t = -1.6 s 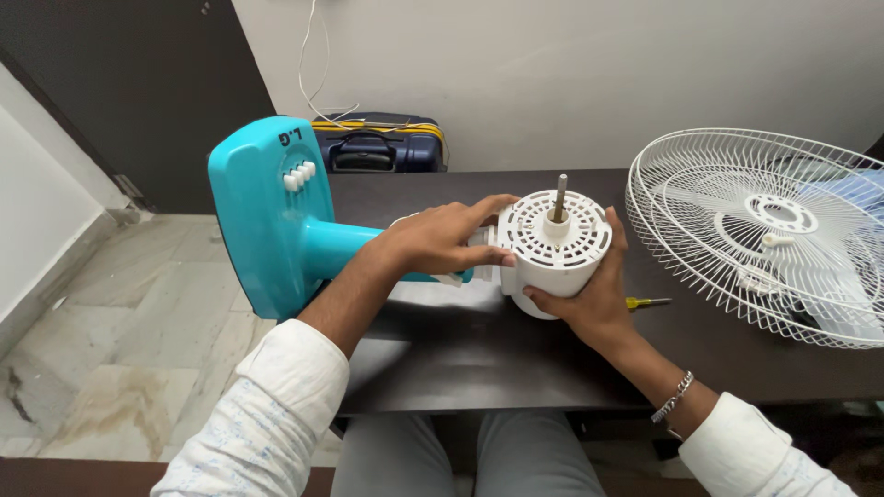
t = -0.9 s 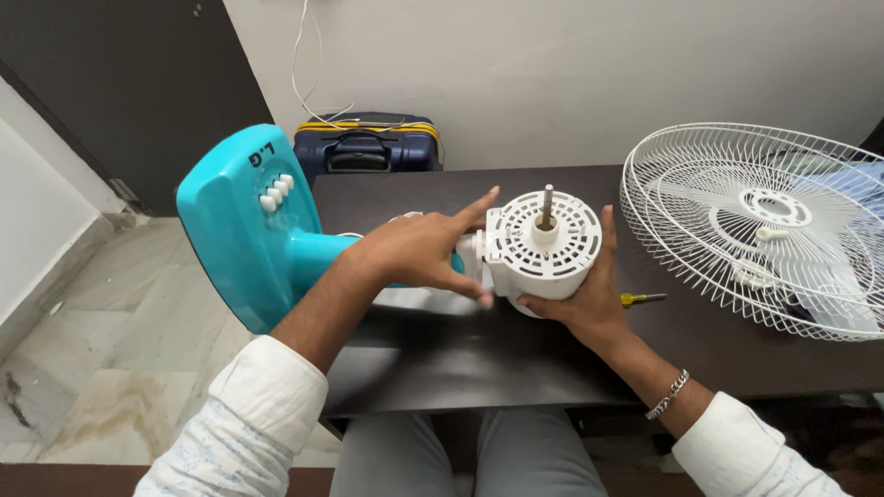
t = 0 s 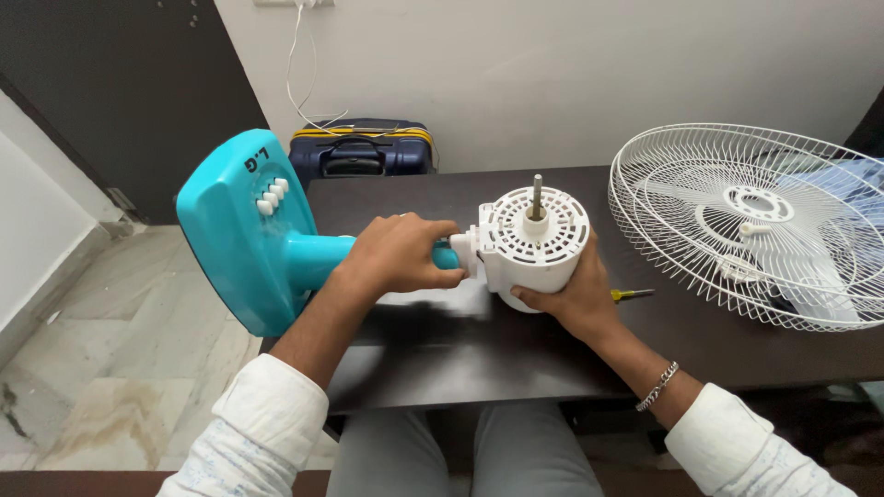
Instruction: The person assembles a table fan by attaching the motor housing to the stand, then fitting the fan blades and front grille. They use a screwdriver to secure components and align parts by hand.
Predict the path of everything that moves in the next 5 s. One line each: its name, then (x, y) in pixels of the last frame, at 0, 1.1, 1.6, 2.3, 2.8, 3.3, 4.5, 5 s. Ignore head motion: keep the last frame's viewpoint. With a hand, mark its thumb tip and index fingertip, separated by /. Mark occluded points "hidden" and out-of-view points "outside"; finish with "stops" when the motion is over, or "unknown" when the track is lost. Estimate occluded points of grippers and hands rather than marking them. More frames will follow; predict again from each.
teal fan stand with white motor housing: (380, 257) (402, 239) (402, 231) (401, 229) (393, 226) (376, 219) (378, 226) (381, 227)
left hand: (459, 278)/(453, 242) (412, 276)/(419, 223) (413, 270)/(418, 219) (404, 258)/(420, 216) (402, 250)/(426, 206) (403, 216)/(419, 200) (411, 227)/(420, 209) (411, 232)/(430, 204)
right hand: (515, 290)/(563, 221) (551, 234)/(579, 190) (555, 216)/(567, 185) (554, 220)/(568, 190) (541, 250)/(597, 192) (521, 277)/(594, 200) (525, 297)/(561, 243) (526, 297)/(565, 238)

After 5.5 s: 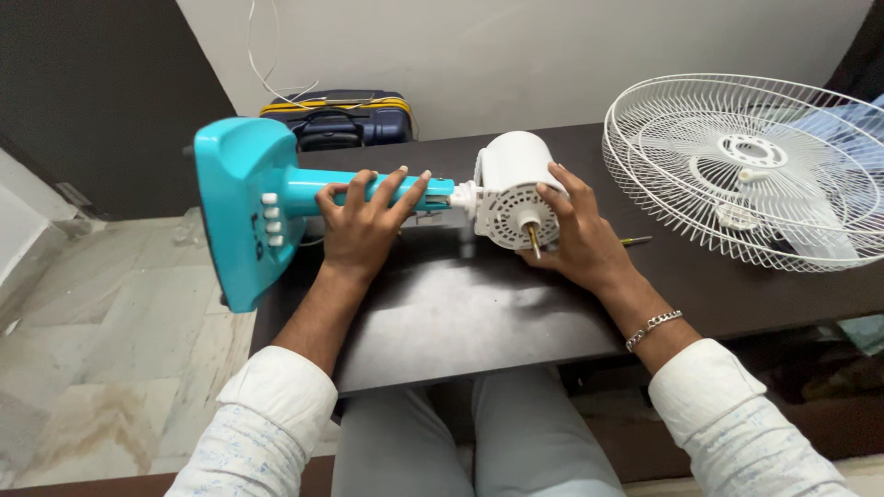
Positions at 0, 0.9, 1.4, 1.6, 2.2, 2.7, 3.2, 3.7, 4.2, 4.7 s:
left hand: (400, 196)/(425, 172) (406, 206)/(415, 182) (407, 209)/(415, 187) (406, 209)/(414, 189) (404, 214)/(414, 190) (403, 213)/(411, 192) (404, 211)/(409, 193) (405, 212)/(409, 193) (405, 212)/(407, 193) (404, 215)/(412, 172)

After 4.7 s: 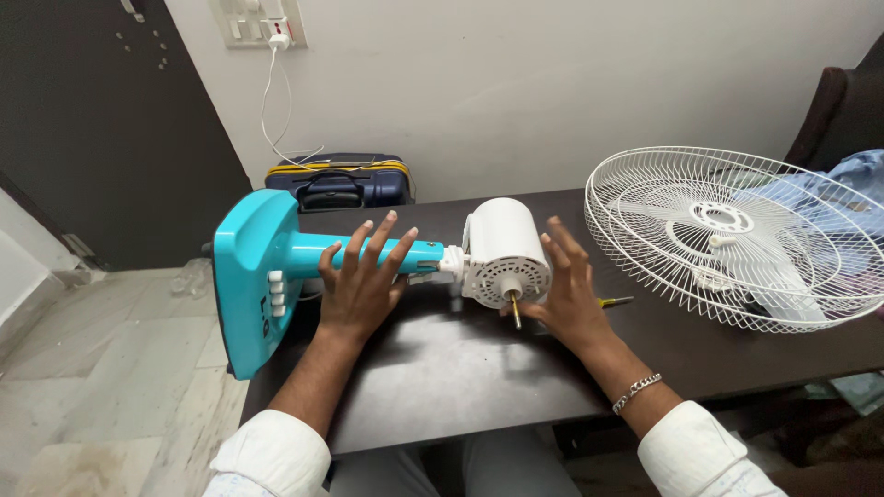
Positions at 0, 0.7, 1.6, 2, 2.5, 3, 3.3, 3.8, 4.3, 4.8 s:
teal fan stand with white motor housing: (367, 255) (367, 255) (368, 254) (365, 252) (380, 228) (383, 220) (382, 212) stops
white wire rear grille with perforated hub: (720, 220) (720, 220) (720, 220) (720, 220) (720, 220) (720, 220) (720, 220) (720, 220) (725, 206) (699, 154)
left hand: (401, 274)/(409, 236) (412, 273)/(398, 229) (413, 269)/(392, 224) (407, 273)/(399, 233) (414, 245)/(408, 212) (408, 244)/(412, 202) (437, 231)/(438, 193) (621, 238)/(585, 225) (650, 224)/(600, 213) (603, 213)/(574, 198)
right hand: (504, 320)/(539, 240) (500, 326)/(536, 237) (497, 333)/(537, 234) (513, 300)/(523, 238) (516, 265)/(505, 210) (529, 261)/(528, 194) (578, 277)/(579, 253) (756, 297)/(780, 263) (764, 299)/(768, 276) (765, 289)/(768, 278)

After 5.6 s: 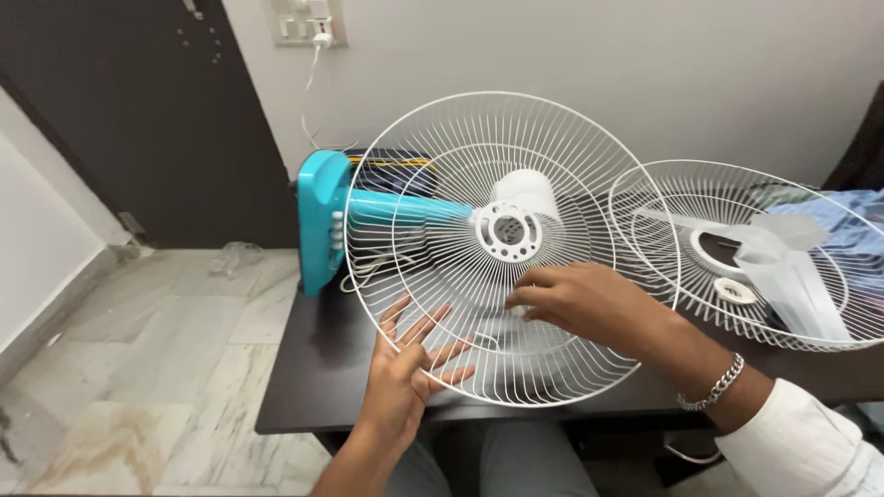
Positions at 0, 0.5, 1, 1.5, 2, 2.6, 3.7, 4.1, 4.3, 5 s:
white wire rear grille with perforated hub: (508, 232) (487, 237) (486, 229) (487, 225) (495, 229) (492, 235) (489, 233) (482, 238) stops
small white plastic knob pin: (519, 309) (632, 248) (643, 291) (653, 328) hidden hidden hidden hidden hidden hidden
translucent three-blade fan propeller: (761, 248) (761, 248) (761, 248) (761, 248) (761, 248) (761, 248) (754, 249) (793, 137) (709, 142) (779, 224)
left hand: (425, 346)/(408, 292) (404, 369)/(387, 303) (402, 354)/(382, 295) (399, 354)/(383, 299) (400, 352)/(386, 297) (396, 354)/(384, 296) (397, 352)/(382, 296) (393, 355)/(377, 300) (393, 355)/(376, 299) (387, 348)/(375, 297)
right hand: (526, 323)/(511, 302) (627, 251)/(619, 245) (663, 316)/(650, 318) (654, 301)/(623, 303) (620, 320)/(605, 314) (650, 324)/(610, 315) (735, 281)/(820, 265) (766, 229)/(863, 200) (724, 238)/(814, 183) (764, 264)/(836, 248)

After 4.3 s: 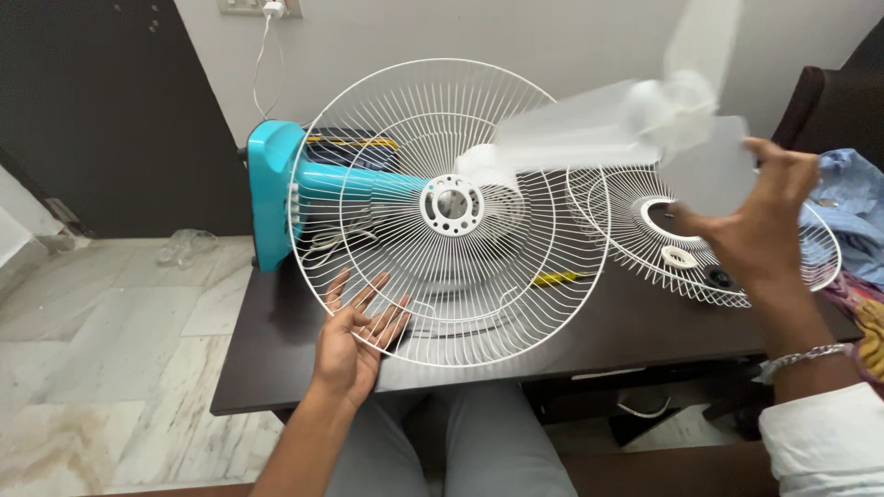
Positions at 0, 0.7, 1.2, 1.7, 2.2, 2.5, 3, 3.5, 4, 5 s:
teal fan stand with white motor housing: (359, 185) (359, 185) (359, 185) (359, 185) (359, 185) (359, 185) (359, 185) (359, 185) (368, 183) (390, 173)
white wire rear grille with perforated hub: (452, 206) (450, 204) (464, 198) (612, 147) (704, 162) (685, 190) (672, 204) (685, 204) stops
small white plastic knob pin: hidden hidden hidden hidden hidden hidden hidden (672, 273) (552, 225) hidden
translucent three-blade fan propeller: (668, 113) (731, 198) (703, 221) stops
left hand: (366, 320)/(348, 267) (360, 313)/(348, 265) (364, 300)/(357, 252) (496, 192)/(482, 167) (449, 173)/(440, 165) (387, 199)/(384, 205) (405, 206)/(400, 209) (401, 190)/(402, 192) (396, 186)/(400, 187) (377, 179)/(404, 182)
right hand: (680, 208)/(761, 155) (717, 236)/(780, 222) (708, 222)/(761, 205) (768, 243)/(735, 232) (851, 255)/(818, 250) (827, 254)/(798, 263) (824, 249)/(832, 274) (675, 287)/(668, 273) (552, 230)/(550, 214) (553, 291)/(551, 271)

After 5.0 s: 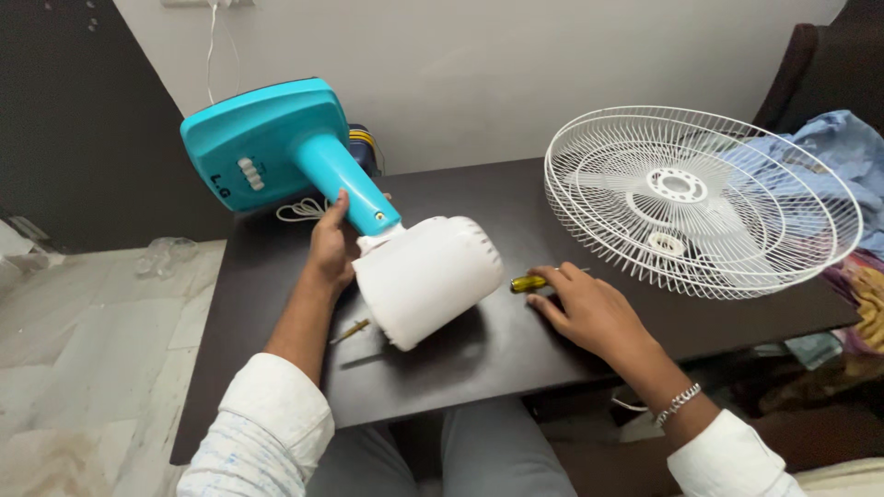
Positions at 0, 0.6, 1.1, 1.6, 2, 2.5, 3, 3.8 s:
teal fan stand with white motor housing: (348, 186) (324, 204) (326, 205) (319, 208) (282, 199) (306, 201) (307, 203) (294, 210)
small white plastic knob pin: hidden (537, 282) (519, 277) (506, 281) (493, 284) (495, 270) (496, 276) (432, 317)
left hand: (340, 191)/(372, 189) (317, 204)/(336, 201) (332, 213)/(342, 201) (344, 217)/(345, 212) (312, 198)/(338, 207) (315, 189)/(345, 196) (325, 194)/(318, 210) (338, 220)/(364, 221)
right hand: (540, 295)/(537, 272) (536, 291)/(526, 274) (517, 285)/(514, 272) (445, 358)/(461, 317) (431, 341)/(487, 276) (466, 278)/(483, 261) (480, 280)/(486, 276) (440, 328)/(435, 317)

